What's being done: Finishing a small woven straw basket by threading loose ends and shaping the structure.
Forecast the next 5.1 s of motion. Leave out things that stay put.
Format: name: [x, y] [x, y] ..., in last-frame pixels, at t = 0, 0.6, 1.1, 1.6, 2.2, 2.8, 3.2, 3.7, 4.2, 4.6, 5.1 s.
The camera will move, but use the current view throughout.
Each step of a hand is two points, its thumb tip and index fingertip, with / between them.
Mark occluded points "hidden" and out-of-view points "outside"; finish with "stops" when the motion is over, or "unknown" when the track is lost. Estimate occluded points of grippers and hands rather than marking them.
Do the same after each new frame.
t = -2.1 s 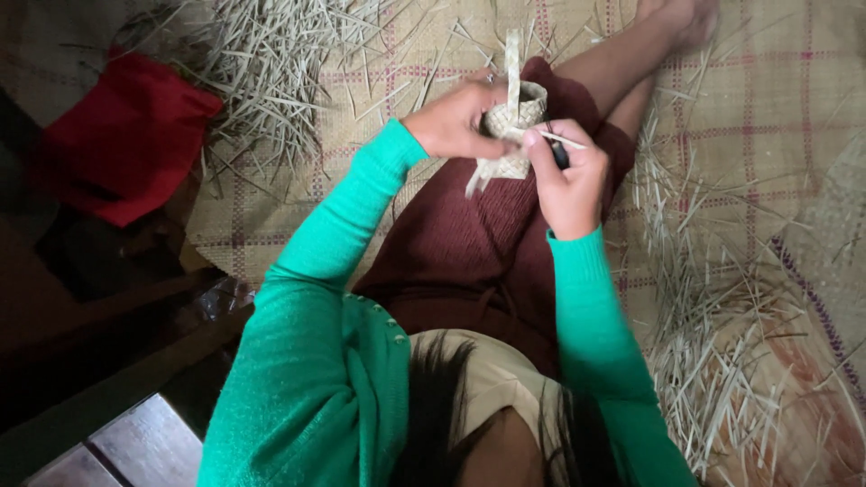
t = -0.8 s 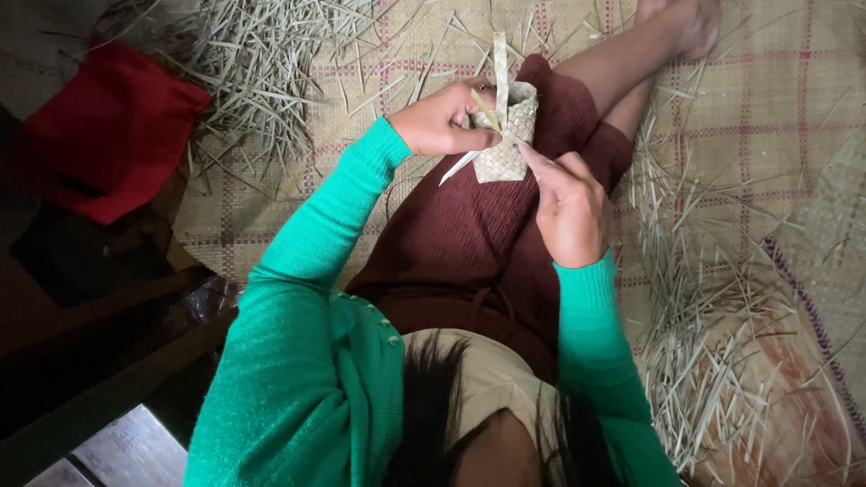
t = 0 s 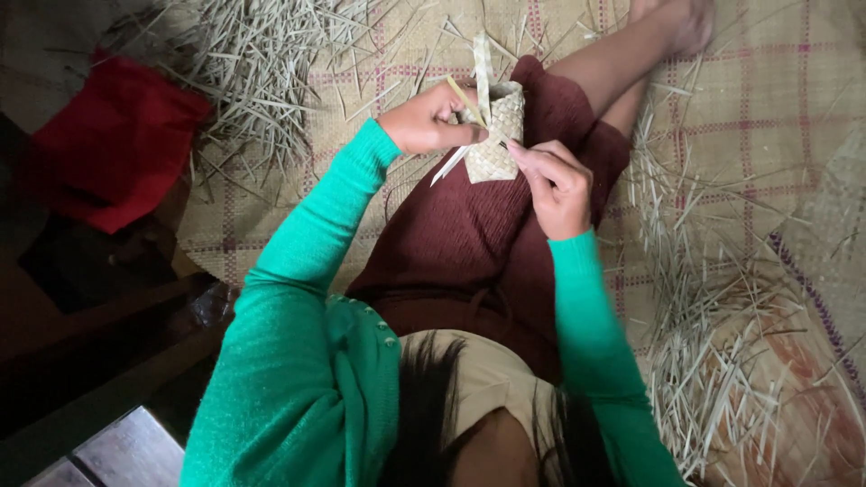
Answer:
black-handled metal weaving awl: [507, 142] [508, 142] [513, 139] [507, 143] [522, 156] [509, 146] [504, 149] [508, 139] stops
left hand: [477, 138]/[491, 138] [479, 137]/[501, 127] [486, 132]/[490, 129] [484, 136]/[488, 138] [482, 142]/[496, 81] [473, 130]/[490, 122] [475, 144]/[477, 140] [482, 133]/[482, 131] [481, 141]/[477, 136] [489, 133]/[481, 125] [484, 127]/[478, 122]

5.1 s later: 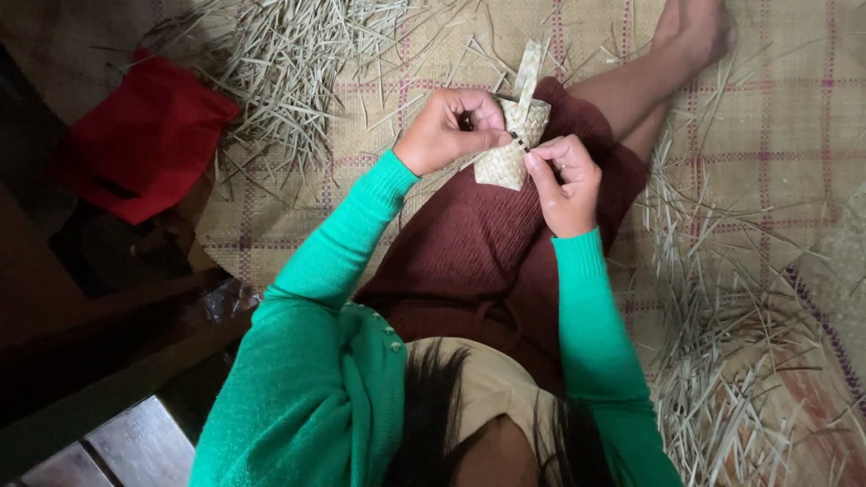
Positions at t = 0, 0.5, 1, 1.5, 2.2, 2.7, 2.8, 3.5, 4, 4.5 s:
small woven straw basket: [511, 143] [513, 145] [510, 147] [511, 148] [507, 153] [502, 157] [502, 159] [498, 165] [499, 164] [505, 167]
black-handled metal weaving awl: [528, 152] [527, 155] [526, 156] [524, 157] [521, 162] [517, 165] [517, 167] hidden hidden hidden
left hand: [503, 141]/[497, 136] [508, 143]/[501, 137] [507, 152]/[502, 141] [505, 147]/[496, 137] [506, 148]/[517, 89] [491, 156]/[521, 108] [486, 157]/[517, 114] [493, 176]/[516, 126] [504, 175]/[519, 123] [491, 170]/[523, 126]
right hand: [529, 160]/[537, 162] [528, 164]/[533, 166] [527, 161]/[530, 162] [523, 167]/[529, 167] [524, 179]/[521, 171] [526, 185]/[519, 171] [527, 189]/[518, 171] [532, 214]/[520, 179] [549, 211]/[532, 186] [556, 206]/[553, 184]

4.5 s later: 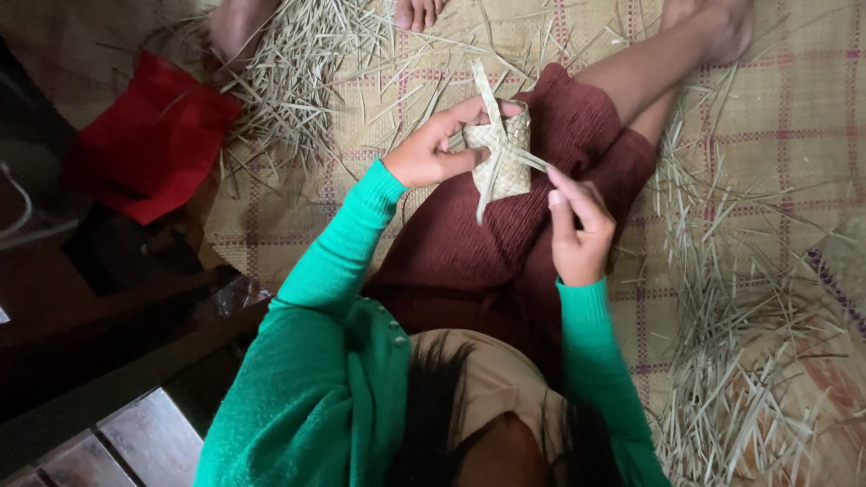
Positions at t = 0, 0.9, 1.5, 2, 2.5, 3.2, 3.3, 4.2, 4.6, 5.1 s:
small woven straw basket: [498, 154] [500, 154] [501, 154] [497, 163] [497, 161] [499, 141] [510, 125] [513, 118] [516, 98] [531, 130]
black-handled metal weaving awl: hidden [520, 164] [527, 167] [550, 188] [542, 179] [560, 177] [558, 176] [542, 167] [557, 163] [584, 161]
left hand: [484, 157]/[513, 111] [501, 158]/[518, 119] [502, 167]/[517, 124] [495, 183]/[494, 154] [496, 151]/[487, 165] [496, 142]/[504, 134] [498, 127]/[506, 122] [511, 144]/[513, 130] [521, 141]/[490, 146] [525, 116]/[491, 158]
right hand: [553, 191]/[548, 168] [525, 180]/[516, 167] [522, 185]/[506, 171] [513, 189]/[525, 192] [511, 179]/[519, 190] [522, 171]/[539, 171] [525, 169]/[534, 174] [510, 169]/[512, 173] [521, 153]/[526, 162] [550, 152]/[548, 158]

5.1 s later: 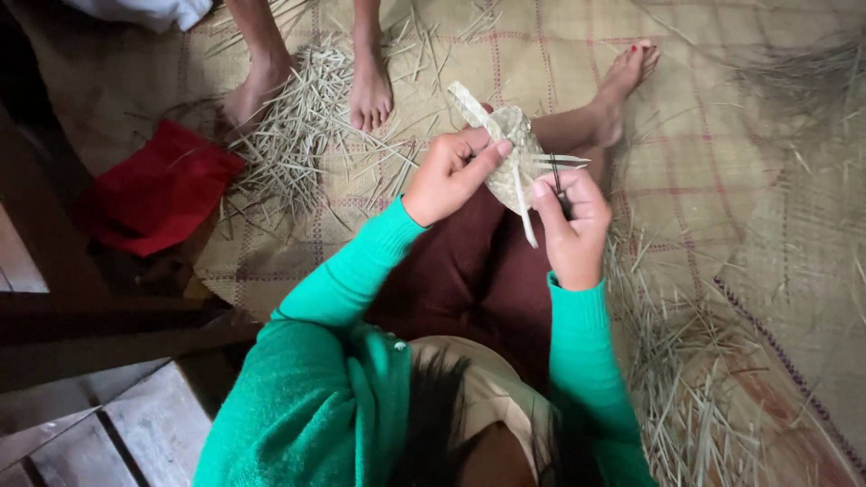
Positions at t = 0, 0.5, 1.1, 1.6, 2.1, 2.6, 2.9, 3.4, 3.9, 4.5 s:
small woven straw basket: [517, 162] [531, 181] [546, 172] [556, 182] [568, 184] [546, 156] [537, 167] [537, 171] [541, 158] [545, 158]
black-handled metal weaving awl: [559, 189] [589, 155] [602, 152] [612, 156] [629, 151] [569, 201] [589, 187] [575, 193] [562, 199] [557, 213]
left hand: [514, 148]/[487, 181] [526, 151]/[491, 183] [542, 176]/[511, 182] [545, 197]/[525, 190] [568, 179]/[536, 188] [539, 167]/[506, 188] [526, 165]/[481, 187] [526, 163]/[499, 187] [538, 175]/[494, 194] [528, 181]/[521, 172]
right hand: [532, 183]/[531, 187] [540, 151]/[551, 152] [559, 143]/[569, 144] [572, 153]/[582, 152] [584, 145]/[596, 151] [547, 195]/[564, 203] [555, 171]/[560, 182] [580, 183]/[569, 191] [541, 191]/[544, 185] [533, 200]/[542, 207]

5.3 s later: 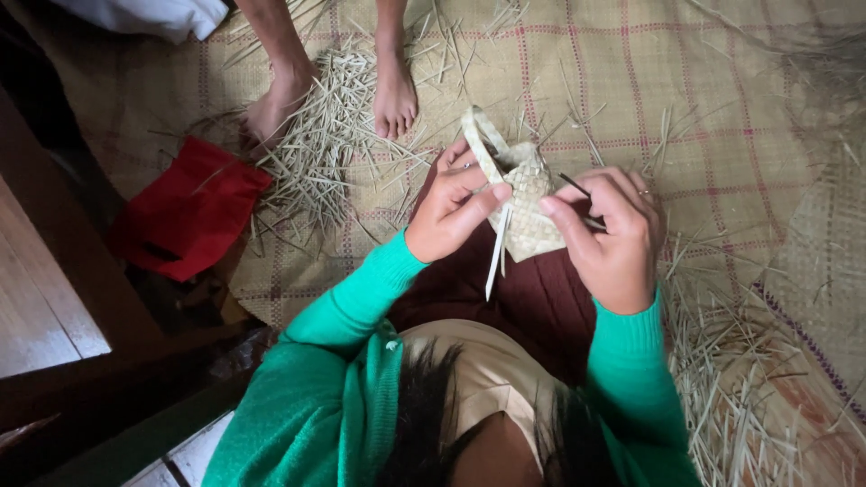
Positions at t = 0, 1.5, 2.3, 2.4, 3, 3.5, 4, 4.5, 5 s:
small woven straw basket: [525, 200] [538, 159] [528, 158] [526, 157] [520, 161] [519, 167] [519, 179] [516, 169] [514, 180]
black-handled metal weaving awl: [585, 195] [526, 235] [527, 233] [529, 229] [515, 218] [543, 240] [574, 210] [554, 221] [560, 218]
left hand: [507, 189]/[522, 184] [510, 187]/[516, 193] [512, 184]/[511, 197] [509, 185]/[506, 198] [512, 171]/[477, 215] [512, 166]/[483, 208] [504, 174]/[477, 212] [498, 180]/[492, 211] [496, 177]/[491, 208]
right hand: [541, 197]/[560, 202] [521, 200]/[516, 204] [507, 198]/[522, 192] [513, 195]/[526, 188] [520, 192]/[513, 195] [522, 201]/[517, 205] [536, 176]/[543, 187] [519, 196]/[527, 200] [524, 194]/[515, 194]

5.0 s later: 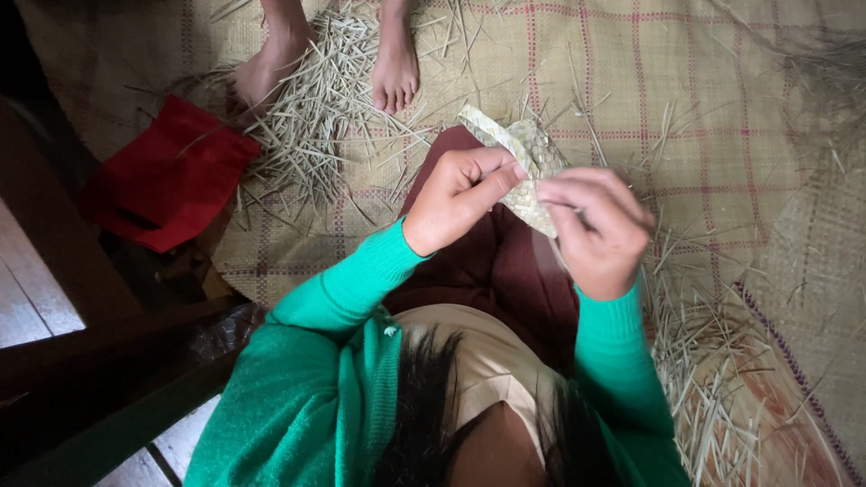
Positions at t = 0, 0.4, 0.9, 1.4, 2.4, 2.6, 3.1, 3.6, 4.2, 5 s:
small woven straw basket: [537, 173] [537, 175] [543, 183] [549, 160] [545, 151] [542, 151] [535, 153] [532, 150] [534, 156] [539, 157]
black-handled metal weaving awl: [582, 217] [587, 215] [597, 204] [578, 194] [542, 176] [542, 175] [543, 179] [539, 178] stops
left hand: [518, 169]/[510, 201] [527, 191]/[510, 203] [530, 174]/[513, 205] [520, 158]/[510, 184] [503, 145]/[508, 166] [505, 144]/[509, 165] [510, 148]/[509, 171] [518, 159]/[499, 173] [519, 163]/[490, 185] [522, 167]/[500, 188]
right hand: [546, 188]/[538, 189] [541, 205]/[550, 193] [559, 186]/[561, 194] [620, 199]/[621, 151] [565, 207]/[543, 177] [568, 208]/[545, 177] [573, 217]/[544, 176] [559, 213]/[535, 168] [563, 199]/[531, 172] [556, 200]/[538, 178]

